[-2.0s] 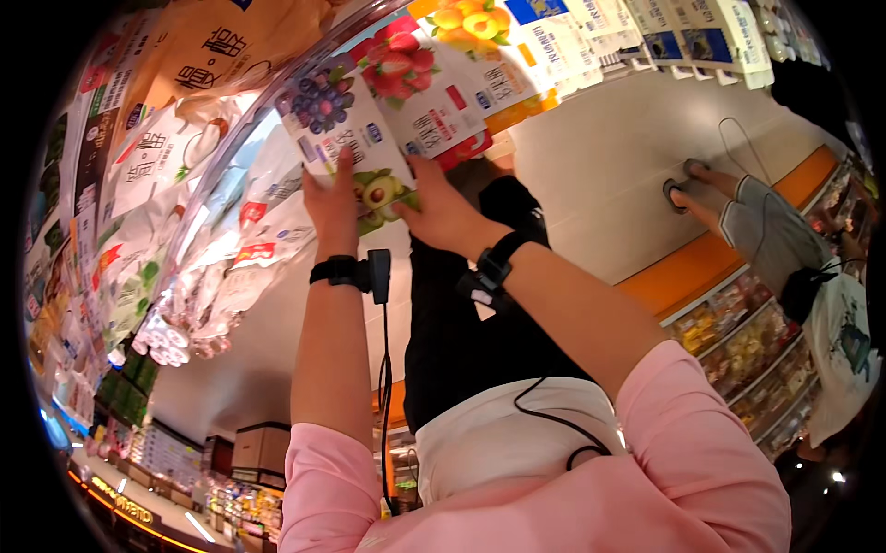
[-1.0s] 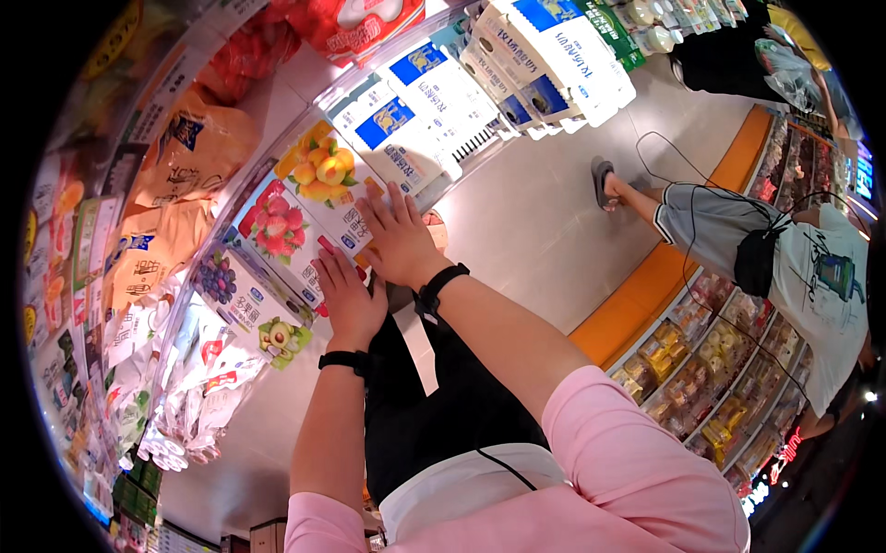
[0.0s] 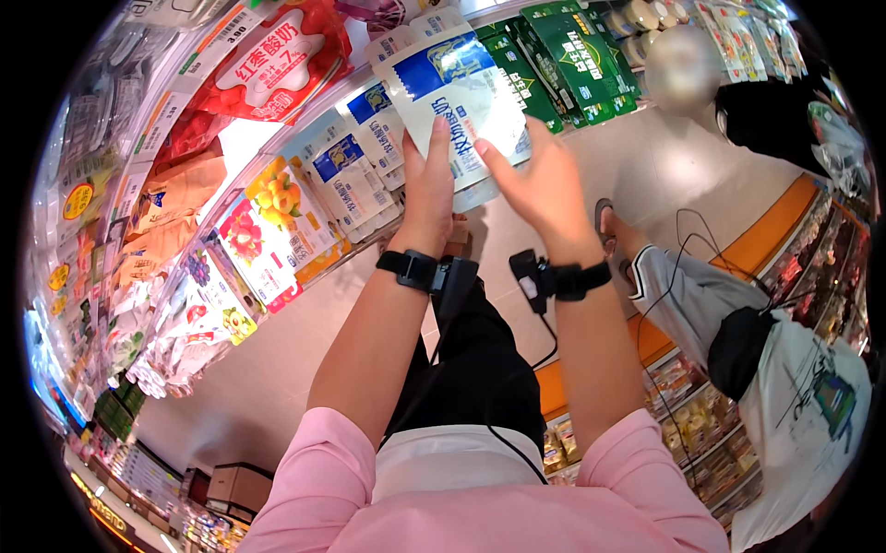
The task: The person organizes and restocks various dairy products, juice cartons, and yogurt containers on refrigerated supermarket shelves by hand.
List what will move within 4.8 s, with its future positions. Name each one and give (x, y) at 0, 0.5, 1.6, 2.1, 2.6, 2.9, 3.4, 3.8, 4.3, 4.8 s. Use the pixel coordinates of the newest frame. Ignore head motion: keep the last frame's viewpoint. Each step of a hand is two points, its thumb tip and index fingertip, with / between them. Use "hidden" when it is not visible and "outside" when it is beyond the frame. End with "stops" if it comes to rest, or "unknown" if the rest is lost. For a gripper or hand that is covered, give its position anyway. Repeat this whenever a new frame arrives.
white and blue yogurt pack: (454, 104) (453, 134) (371, 168) (390, 152) (398, 150) (390, 144) (401, 133) (401, 133) (413, 158) (414, 158)
white and blue yogurt pack: hidden hidden (471, 115) (471, 115) (471, 115) (471, 115) (471, 115) (471, 115) (487, 122) (492, 123)
left hand: (435, 121)/(438, 111) (408, 153)/(410, 143) (341, 198)/(356, 191) (355, 167)/(382, 161) (357, 166)/(371, 159) (402, 153)/(363, 123) (432, 150)/(399, 110) (446, 154)/(392, 114) (417, 197)/(400, 203) (400, 227)/(408, 219)
right hand: (482, 148)/(513, 131) (461, 164)/(479, 155) (374, 200)/(389, 165) (398, 195)/(423, 152) (423, 218)/(432, 181) (444, 141)/(465, 101) (459, 127)/(481, 87) (503, 166)/(493, 121) (499, 173)/(513, 136) (511, 173)/(504, 174)

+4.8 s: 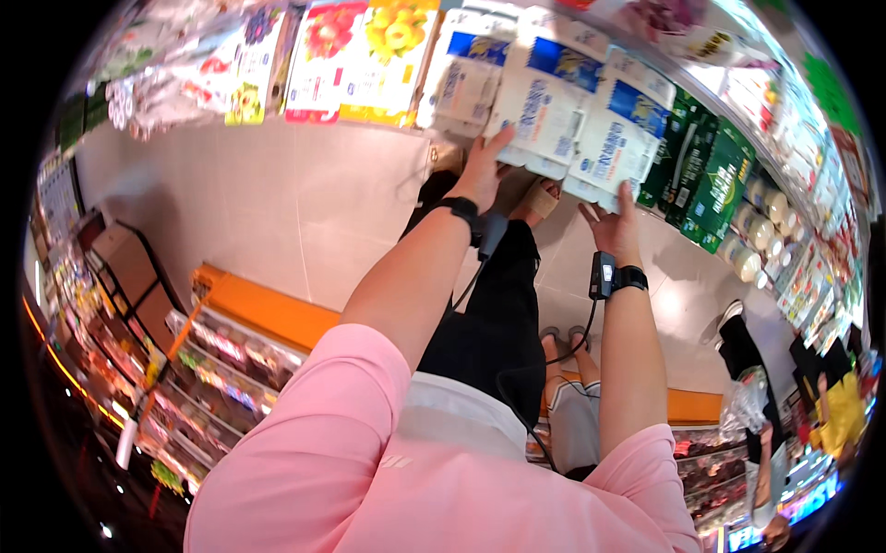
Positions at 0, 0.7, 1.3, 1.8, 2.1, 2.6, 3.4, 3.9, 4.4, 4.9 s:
white and blue yogurt pack: (547, 94) (503, 122) (440, 74) (453, 55) stops
white and blue yogurt pack: (623, 131) (605, 148) (602, 127) (610, 125) (610, 125) (610, 125) (610, 125) (610, 125) (614, 117) (613, 103)
white and blue yogurt pack: hidden hidden (528, 72) (528, 72) (532, 79) (531, 77) (533, 90) (538, 92) (552, 84) (552, 84)
left hand: (497, 132)/(501, 132) (450, 157)/(447, 144) (399, 127)/(406, 123) (501, 162)/(505, 160) (523, 119)/(527, 126) (518, 120)/(521, 127) (515, 129)/(520, 139) (516, 135)/(517, 144) (536, 160)/(534, 164) (627, 135)/(610, 107)
right hand: (621, 181)/(603, 175) (596, 192)/(568, 195) (604, 179)/(583, 177) (610, 164)/(628, 145) (527, 212)/(523, 204) (546, 228)/(542, 220) (555, 227)/(555, 219) (571, 231)/(570, 224) (597, 146)/(635, 119) (631, 141)/(646, 126)

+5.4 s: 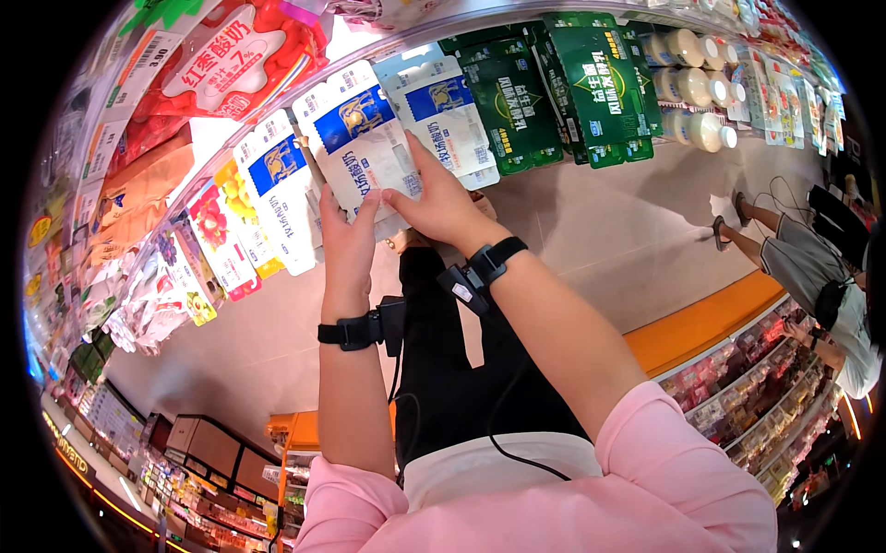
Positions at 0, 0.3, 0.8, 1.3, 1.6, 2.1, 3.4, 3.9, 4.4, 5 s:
white and blue yogurt pack: (360, 141) (348, 150) (331, 164) (364, 143) stops
dark green yogurt pack: (595, 90) (595, 90) (595, 90) (595, 90) (593, 75) (619, 70) (559, 61) (616, 48) (646, 98) (646, 98)
left hand: (368, 191)/(341, 173) (381, 201)/(337, 174) (380, 169)/(352, 132) (398, 149)/(374, 109) (406, 142)/(389, 99) (565, 90)/(525, 54) (575, 89)/(536, 66) (637, 90)/(616, 40) (652, 85)/(640, 40) (725, 92)/(709, 63)
right hand: (388, 193)/(409, 132) (378, 214)/(394, 145) (392, 222)/(397, 156) (597, 112)/(623, 88) (620, 81)/(636, 68) (656, 76)/(636, 69) (597, 109)/(601, 68) (633, 118)/(624, 105) (646, 174)/(639, 187) (738, 146)/(728, 144)

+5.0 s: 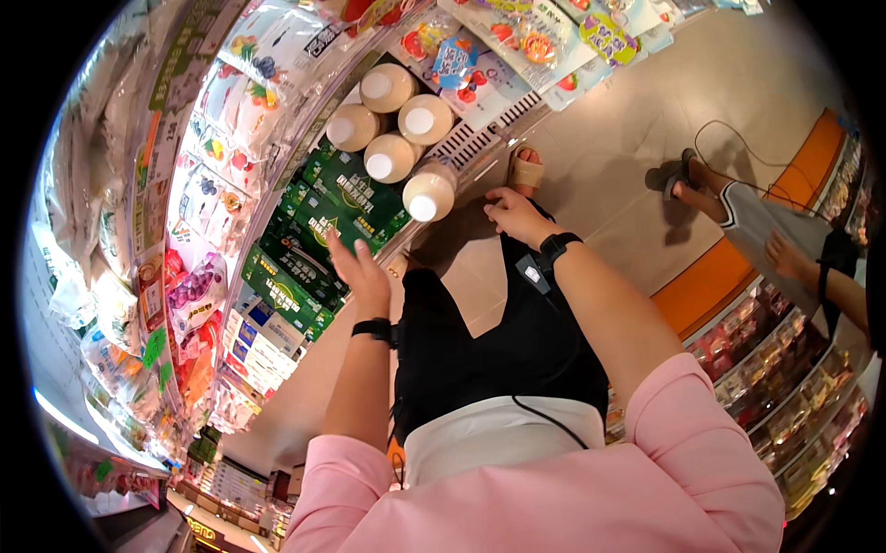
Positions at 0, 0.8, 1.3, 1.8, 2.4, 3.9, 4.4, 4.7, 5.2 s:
white-capped yogurt bottle: (429, 194) (451, 190) (459, 216) (465, 209) (463, 204) (454, 210) stops
white-capped yogurt bottle: (425, 120) (425, 120) (452, 152) (485, 182) (479, 172) (489, 180) stops
white-capped yogurt bottle: (389, 159) (389, 159) (389, 159) (389, 159) (389, 159) (424, 165) (415, 175) stops
white-capped yogurt bottle: (386, 88) (386, 88) (386, 88) (386, 88) (386, 88) (451, 144) stops
left hand: (352, 243)/(324, 232) (451, 205)/(431, 202) (459, 230)/(431, 223) (459, 236)/(432, 230) (465, 230)/(438, 221) (407, 202)/(400, 182) (401, 203)/(373, 182) (412, 322)/(388, 305) (474, 484)/(454, 470)
right hand: (489, 205)/(492, 197) (509, 198)/(508, 182) (442, 179)/(431, 153) (473, 228)/(463, 203) (459, 213)/(453, 184) (433, 174)/(420, 152) (456, 177)/(431, 138) (597, 216)/(605, 212) (685, 283)/(684, 281)

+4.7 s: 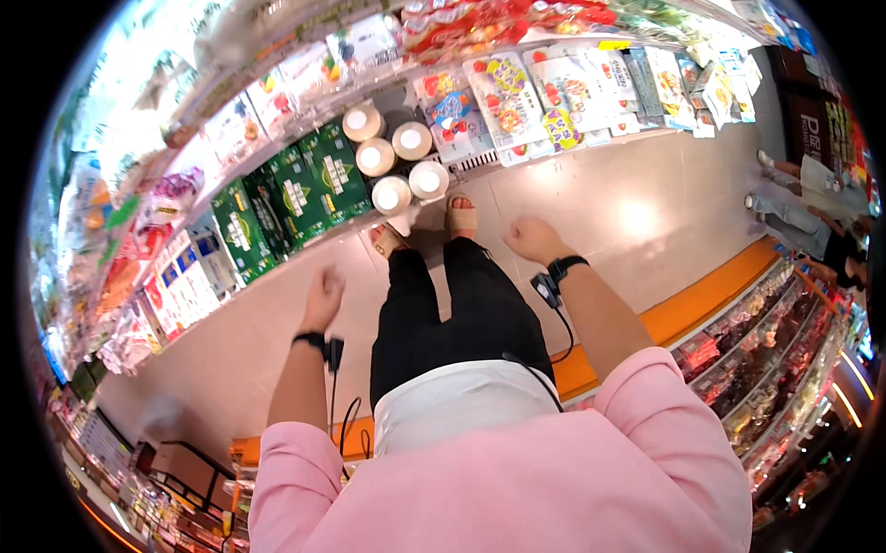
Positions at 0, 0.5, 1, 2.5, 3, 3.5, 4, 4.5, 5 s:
white twin milk pouch: hidden hidden outside (190, 53) (90, 178) (114, 445) (123, 490) (119, 527) hidden
left hand: (339, 266)/(324, 247) (346, 441)/(328, 426) (315, 443)/(308, 430) (183, 410)/(183, 393) (120, 409)/(118, 393) (90, 443)/(95, 444) (111, 484)/(124, 462) (121, 515)/(111, 471) (118, 516)/(102, 463)
right hand: (504, 223)/(510, 225) (560, 296)/(560, 297) (523, 338)/(520, 331) (136, 90)/(164, 104) unknown

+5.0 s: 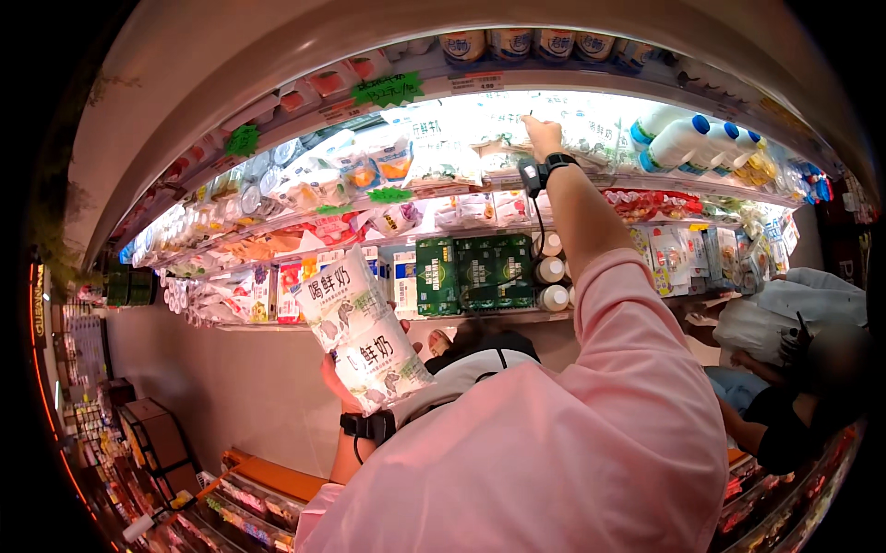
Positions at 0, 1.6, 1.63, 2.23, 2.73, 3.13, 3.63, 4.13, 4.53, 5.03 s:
white twin milk pouch: (363, 332) (424, 232) (423, 236) (358, 282) (350, 275) (423, 264) (497, 270) (519, 237) (549, 221) (615, 172)
left hand: (318, 351)/(367, 303) (395, 239)/(414, 232) (395, 242)/(414, 235) (329, 290)/(349, 274) (328, 287)/(354, 270) (368, 285)/(387, 260) (442, 295)/(458, 265) (479, 260)/(493, 240) (525, 214)/(549, 210) (539, 202)/(540, 182)
right hand: (519, 117)/(529, 126) (589, 136)/(626, 134) (589, 137)/(625, 137) (586, 125)/(589, 128) (567, 145)/(569, 155) (590, 124)/(604, 129) (612, 137)/(626, 108) (607, 143)/(613, 117) (562, 205)/(545, 204) (615, 153)/(619, 147)

